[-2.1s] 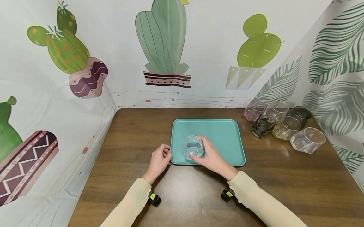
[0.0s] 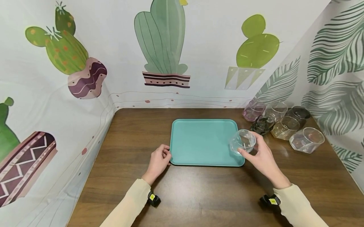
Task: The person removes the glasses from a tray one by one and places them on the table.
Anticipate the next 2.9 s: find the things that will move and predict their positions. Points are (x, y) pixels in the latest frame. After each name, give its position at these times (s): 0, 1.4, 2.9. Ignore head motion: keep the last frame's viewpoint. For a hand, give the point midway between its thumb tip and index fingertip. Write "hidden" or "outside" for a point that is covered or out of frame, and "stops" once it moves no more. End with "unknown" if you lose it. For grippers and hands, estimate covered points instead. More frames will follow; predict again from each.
clear faceted drinking glass: (242, 143) (276, 143) (276, 142)
right hand: (245, 141) (281, 141) (281, 140)

